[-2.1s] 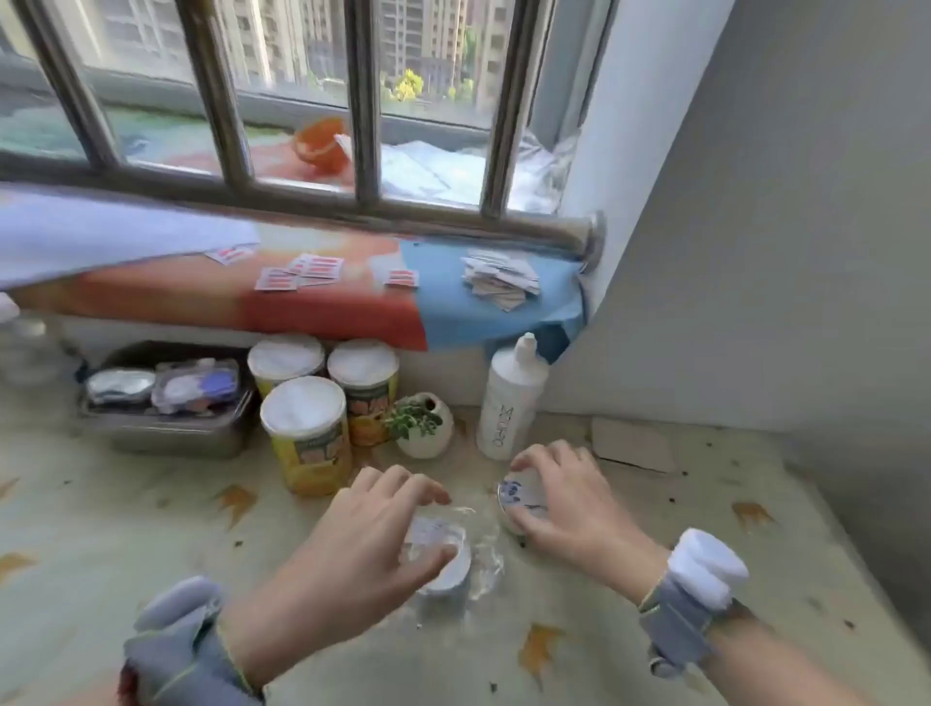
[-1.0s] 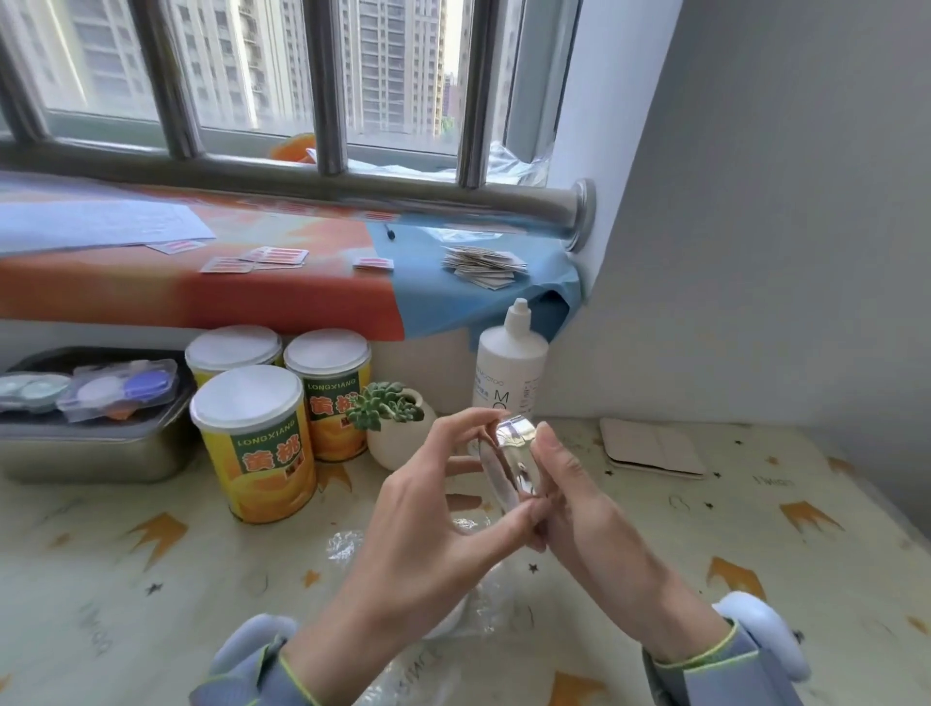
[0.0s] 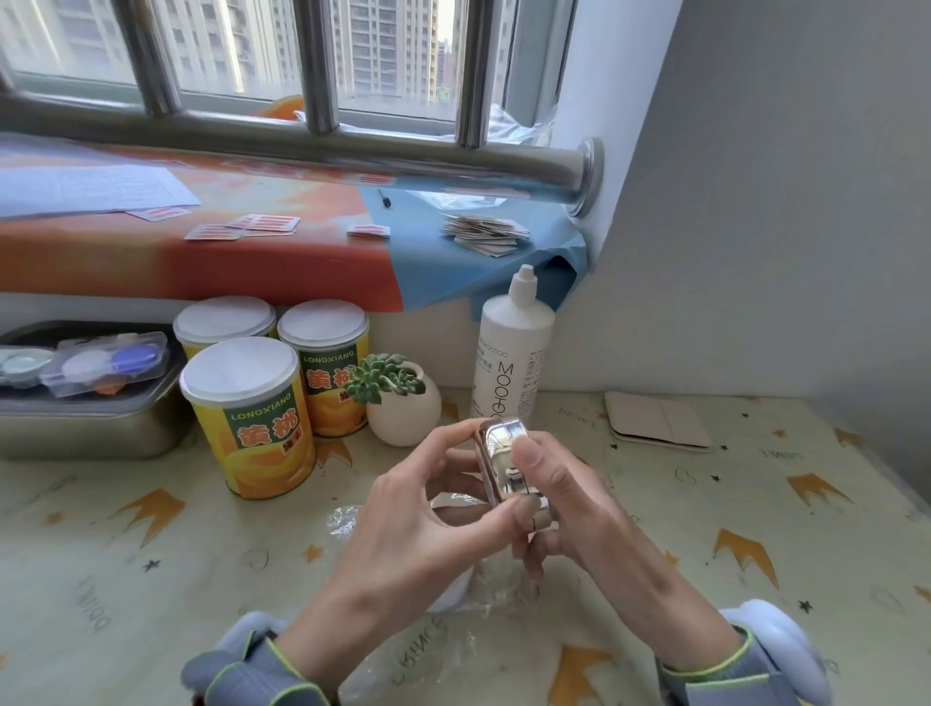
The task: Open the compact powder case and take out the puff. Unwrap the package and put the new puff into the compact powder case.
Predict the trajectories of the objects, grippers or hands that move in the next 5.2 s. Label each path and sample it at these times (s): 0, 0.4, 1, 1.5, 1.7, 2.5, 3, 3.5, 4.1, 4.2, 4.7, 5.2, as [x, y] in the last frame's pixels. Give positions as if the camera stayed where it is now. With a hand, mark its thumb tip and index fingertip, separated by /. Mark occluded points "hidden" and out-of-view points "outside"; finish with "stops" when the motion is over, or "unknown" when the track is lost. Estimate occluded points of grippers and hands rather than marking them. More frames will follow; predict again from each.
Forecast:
round compact powder case with blue floral lid: [511, 470] [513, 467] [488, 449] [509, 451] [486, 454] [505, 446] [563, 500] [574, 536] [559, 529] [558, 531] [582, 526] [610, 548]
white round puff insert (old): hidden hidden hidden hidden hidden [473, 443] [537, 487] [562, 526] [568, 521] [570, 521] [626, 533] [650, 640]
white round puff insert (new): [452, 590] [452, 590] [452, 590] [452, 590] [452, 590] [452, 590] [452, 590] [452, 590] [452, 590] [452, 590] [432, 582] [416, 576]
clear plastic bag: [463, 600] [463, 600] [463, 600] [463, 600] [463, 600] [463, 600] [463, 600] [463, 600] [463, 600] [463, 600] [463, 600] [431, 611]
left hand: [531, 514]/[507, 426] [536, 501]/[511, 412] [529, 488]/[496, 385] [508, 466]/[508, 378] [516, 465]/[501, 374] [434, 408]/[466, 361] [539, 484]/[540, 420] [549, 495]/[558, 450] [539, 471]/[564, 448] [534, 469]/[555, 446] [501, 467]/[524, 412] [439, 603]/[407, 463]
right hand: [521, 437]/[471, 442] [524, 435]/[481, 446] [529, 454]/[508, 387] [507, 475]/[498, 399] [500, 477]/[487, 399] [577, 409]/[518, 394] [538, 538]/[530, 431] [540, 586]/[551, 479] [531, 578]/[577, 481] [525, 579]/[585, 479] [626, 571]/[616, 469] outside/[686, 633]

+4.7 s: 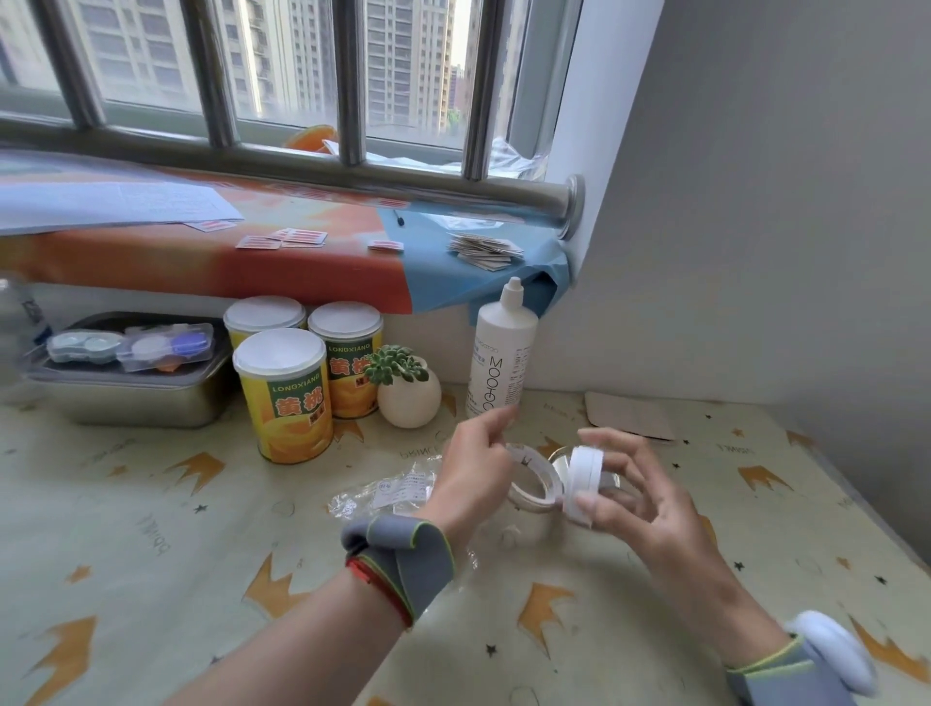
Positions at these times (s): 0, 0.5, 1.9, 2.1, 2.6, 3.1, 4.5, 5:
white round puff insert (old): [583, 485] [602, 573] [581, 598] stops
white round puff insert (new): [422, 497] [418, 501] [386, 442] [393, 413] [390, 468] [446, 467] [533, 476] [533, 474]
clear plastic bag: [393, 502] [435, 526] [457, 486] [462, 461] [458, 481] [443, 459] [390, 549] [390, 549]
left hand: [491, 442]/[511, 400] [435, 544]/[412, 438] [379, 449]/[403, 435] [375, 427]/[402, 398] [401, 409]/[412, 431] [376, 397]/[387, 415] [512, 449]/[526, 445] [518, 448]/[528, 428]
right hand: [580, 509]/[579, 437] [585, 616]/[630, 569] [520, 465]/[507, 461] [521, 451]/[534, 454] [456, 488]/[455, 466] [466, 486]/[471, 456] [505, 517]/[512, 449] [509, 498]/[513, 427]

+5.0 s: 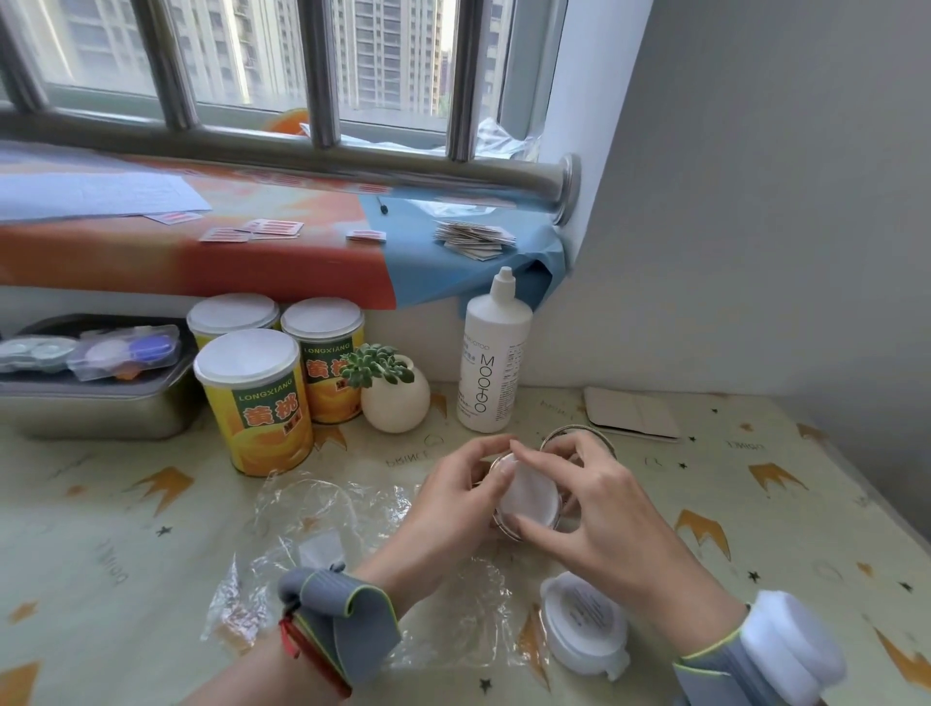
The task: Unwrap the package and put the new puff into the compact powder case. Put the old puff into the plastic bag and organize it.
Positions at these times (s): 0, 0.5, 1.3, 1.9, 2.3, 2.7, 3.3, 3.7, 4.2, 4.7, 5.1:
round compact powder case with blue floral lid: [550, 480] [548, 458] [535, 457] [588, 485] [596, 495] stops
white round puff insert (old): [583, 623] [583, 623] [583, 623] [583, 623] [578, 626] [581, 648] [497, 532] [414, 565] [401, 572] [468, 544] [459, 493]
white round puff insert (new): [527, 496] [520, 475] hidden hidden hidden hidden hidden hidden hidden hidden hidden
clear plastic bag: [371, 575] [371, 575] [371, 575] [364, 570] [353, 561] [353, 554] [341, 548] [343, 541] [399, 530] [491, 512] [487, 477]
left hand: [512, 455]/[523, 433] [495, 446]/[507, 421] [485, 399]/[542, 430] [518, 632]/[479, 502] [501, 572]/[474, 459] [452, 504]/[450, 505] [447, 473]/[438, 482] [451, 462]/[446, 476] [418, 429]/[437, 431] [386, 606]/[436, 462] [432, 499]/[448, 478]
right hand: [503, 513]/[506, 432] [582, 441]/[627, 376] [508, 500]/[534, 432] [551, 501]/[590, 453] [529, 659]/[556, 572] [529, 686]/[559, 593] [461, 521]/[485, 492] [491, 512]/[469, 490] [433, 585]/[441, 425] [524, 463]/[522, 493] [551, 451]/[523, 481]

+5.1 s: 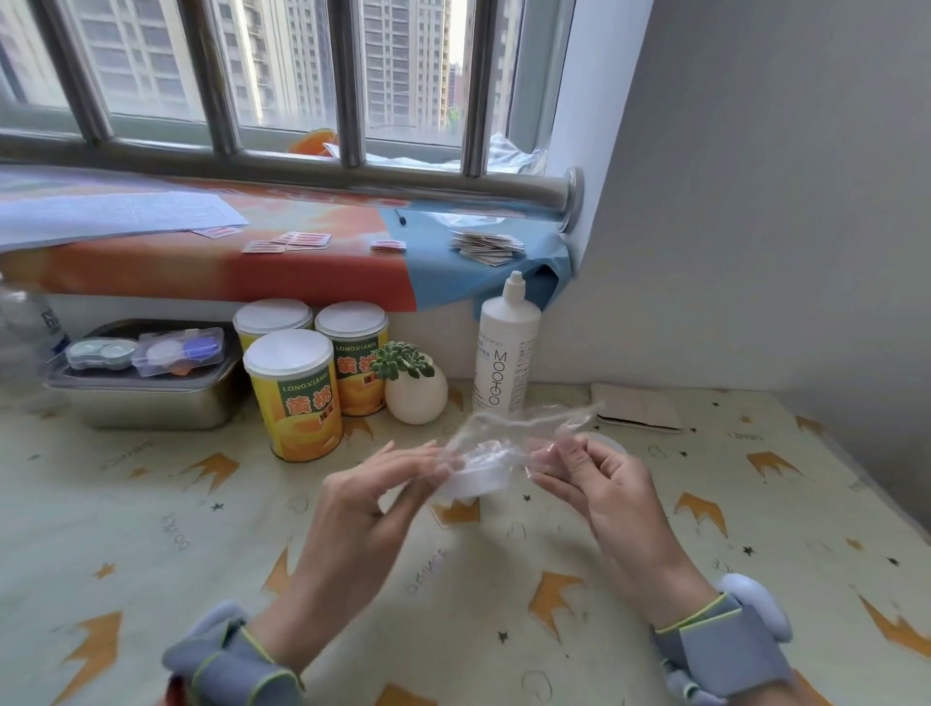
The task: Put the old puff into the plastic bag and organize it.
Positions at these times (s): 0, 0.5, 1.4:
white round puff insert (old): [477, 469] [458, 512] [438, 435]
clear plastic bag: [502, 454] [476, 487] [470, 421]
left hand: [454, 471]/[467, 455] [405, 499]/[471, 407] [462, 444]/[463, 436]
right hand: [558, 432]/[534, 460] [518, 484]/[546, 504] [535, 384]/[530, 358]

